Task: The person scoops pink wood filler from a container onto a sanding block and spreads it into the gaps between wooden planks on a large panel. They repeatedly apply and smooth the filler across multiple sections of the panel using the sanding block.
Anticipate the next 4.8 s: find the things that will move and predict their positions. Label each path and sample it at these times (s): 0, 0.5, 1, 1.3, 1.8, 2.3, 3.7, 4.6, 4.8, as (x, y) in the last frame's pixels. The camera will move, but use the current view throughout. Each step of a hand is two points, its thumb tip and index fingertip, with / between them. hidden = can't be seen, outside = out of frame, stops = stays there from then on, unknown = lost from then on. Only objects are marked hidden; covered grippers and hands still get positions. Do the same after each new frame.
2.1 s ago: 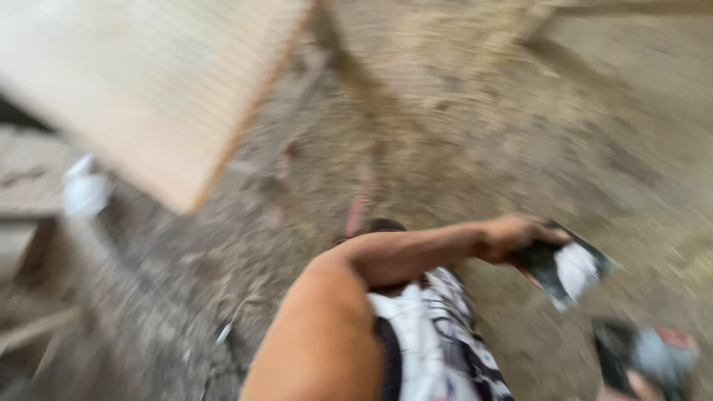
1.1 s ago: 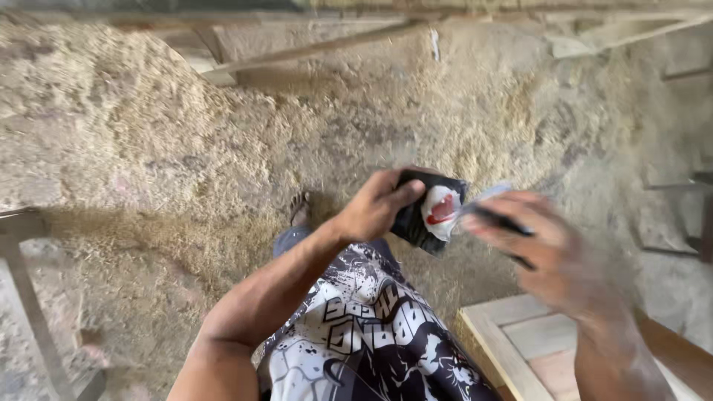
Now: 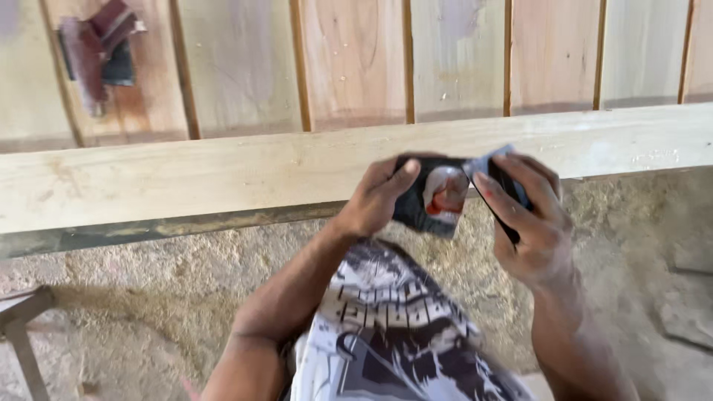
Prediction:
black square putty scraper: (431, 195) (479, 80) outside outside (584, 4) (545, 27) outside outside outside
black square putty scraper: (501, 187) (520, 57) (542, 34) outside (639, 43) (597, 20) (623, 9) outside outside
left hand: (411, 163)/(438, 165) (484, 35)/(496, 48) outside outside outside (540, 9)/outside outside outside outside
right hand: (501, 193)/(484, 178) (518, 90)/(490, 65) (536, 42)/(519, 34) outside (621, 25)/(613, 9) (645, 21)/(585, 22) (622, 32)/(599, 13) outside outside

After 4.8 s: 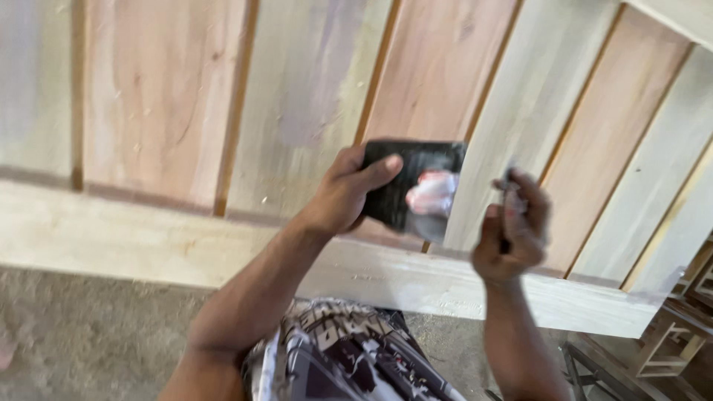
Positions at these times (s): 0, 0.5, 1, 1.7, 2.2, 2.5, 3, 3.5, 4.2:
black square putty scraper: (412, 187) (402, 201) (413, 228) (402, 163) (390, 137) (447, 191) (417, 190) (443, 185) (438, 188)
black square putty scraper: (507, 209) (472, 210) (456, 259) (410, 207) (494, 243) (477, 239) (483, 214) (516, 222) (485, 187)
left hand: (396, 161)/(416, 158) (387, 175)/(405, 164) (397, 198)/(427, 175) (395, 158)/(403, 147) (379, 106)/(392, 92) (430, 165)/(451, 163) (416, 168)/(430, 163) (433, 161)/(452, 158) (442, 153)/(454, 155)
right hand: (493, 204)/(499, 197) (454, 216)/(418, 215) (430, 268)/(443, 271) (417, 220)/(385, 199) (484, 260)/(511, 270) (472, 235)/(481, 220) (464, 221)/(439, 212) (496, 224)/(471, 219) (478, 193)/(469, 178)

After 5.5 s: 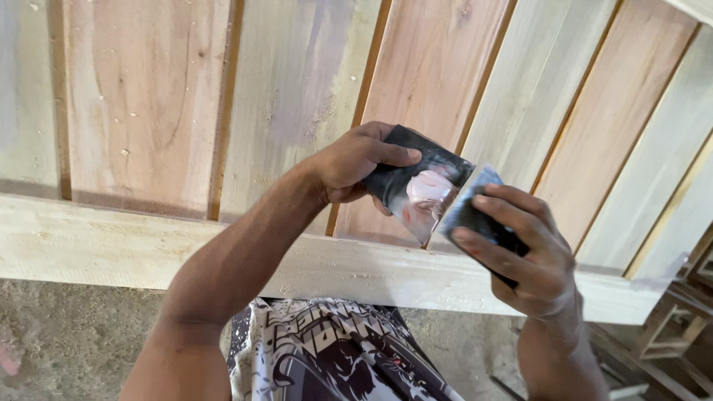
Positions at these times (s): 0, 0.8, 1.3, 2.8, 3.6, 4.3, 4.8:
black square putty scraper: (417, 182) (302, 146) (333, 152) (314, 205) (402, 199) (374, 201) (312, 162)
black square putty scraper: (483, 216) outside (423, 133) (451, 22) (457, 261) (441, 227) (467, 78)
left hand: (412, 150)/(427, 153) (288, 123)/(303, 124) (321, 131)/(341, 125) (299, 196)/(309, 178) (381, 187)/(402, 166) (370, 172)/(391, 172) (301, 152)/(314, 136)
right hand: (476, 229)/(463, 224) outside (435, 149)/(417, 118) (472, 45)/(445, 31) (445, 281)/(467, 269) (441, 240)/(414, 240) (459, 77)/(456, 54)

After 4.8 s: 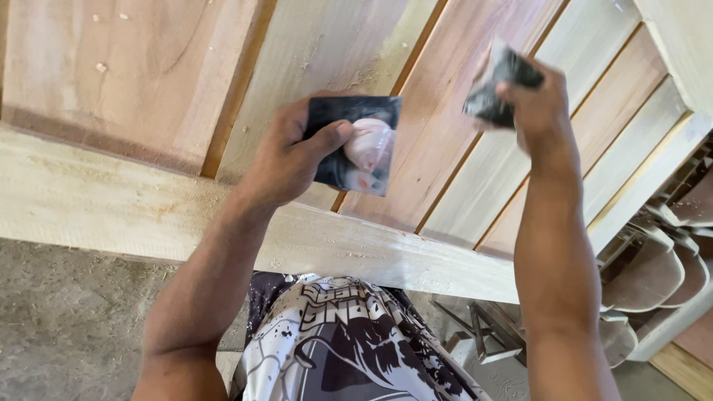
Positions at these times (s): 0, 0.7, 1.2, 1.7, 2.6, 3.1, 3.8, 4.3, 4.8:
black square putty scraper: (352, 143) (366, 136) (338, 174) (285, 202) (318, 221) (303, 231) (403, 247) (423, 213) (420, 175)
black square putty scraper: (501, 87) (431, 118) (389, 226) (393, 223) (400, 217) (385, 190) (434, 273) (592, 96) (609, 15)
left hand: (345, 129)/(357, 114) (360, 120)/(370, 100) (331, 163)/(340, 137) (274, 196)/(282, 168) (302, 224)/(309, 187) (292, 229)/(299, 196) (403, 240)/(412, 226) (419, 204)/(421, 189) (413, 165)/(416, 153)
right hand: (497, 85)/(495, 60) (439, 142)/(434, 109) (407, 232)/(391, 208) unknown

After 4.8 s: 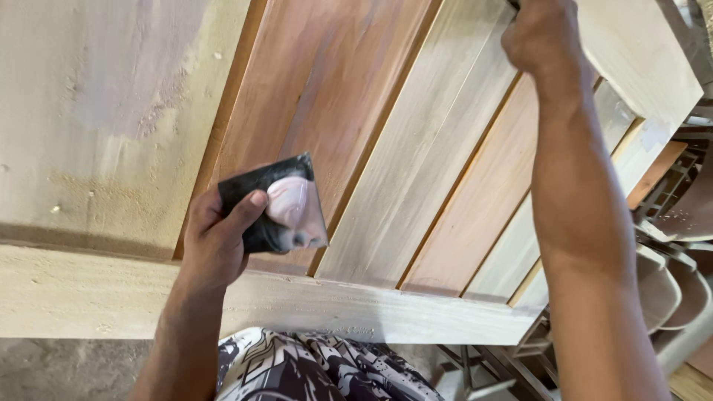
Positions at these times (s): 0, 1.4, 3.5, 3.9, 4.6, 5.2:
black square putty scraper: (275, 206) (302, 214) (241, 315) (244, 359) (290, 314) (400, 399)
black square putty scraper: (514, 4) (507, 38) (415, 232) (411, 262) (402, 331) (434, 399)
left hand: (259, 195)/(273, 179) (291, 206)/(306, 198) (224, 314)/(235, 280) (229, 363)/(237, 327) (279, 305)/(296, 278) (388, 386)/(409, 349)
right hand: (527, 16)/outside (508, 67)/(484, 56) (432, 236)/(410, 219) (473, 120)/(461, 109) (398, 330)/(392, 308) (428, 381)/(436, 375)

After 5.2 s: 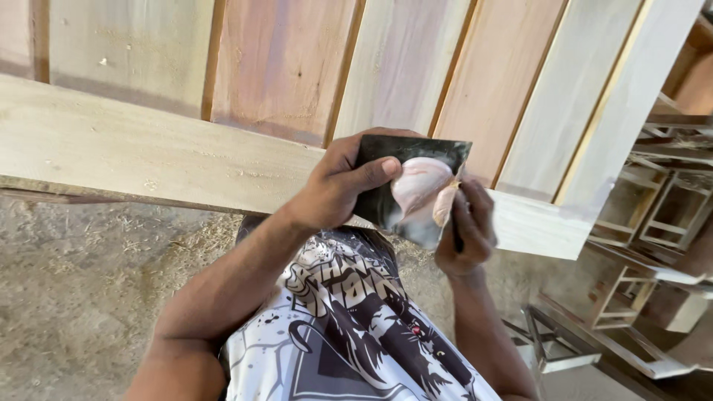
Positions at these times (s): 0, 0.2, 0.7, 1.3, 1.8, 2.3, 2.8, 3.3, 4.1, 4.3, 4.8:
black square putty scraper: (412, 187) (396, 168) (265, 2) outside outside (280, 89) (423, 133) (526, 133) (436, 83) (425, 76) (420, 51)
black square putty scraper: (458, 217) (481, 205) (401, 165) (390, 190) (414, 123) (372, 105) (464, 158) (585, 142) outside outside outside
left hand: (394, 161)/(416, 139) (390, 147)/(413, 136) outside outside outside (268, 63)/(291, 59) (418, 113)/(429, 103) (529, 115)/(533, 108) (430, 69)/(426, 58) (417, 65)/(415, 55) (417, 38)/(413, 34)
right hand: (450, 205)/(455, 187) (464, 217)/(460, 211) (407, 161)/(410, 132) (406, 181)/(399, 187) (424, 105)/(420, 108) (366, 129)/(381, 72) (453, 173)/(456, 152) (580, 159)/(571, 145) outside outside outside

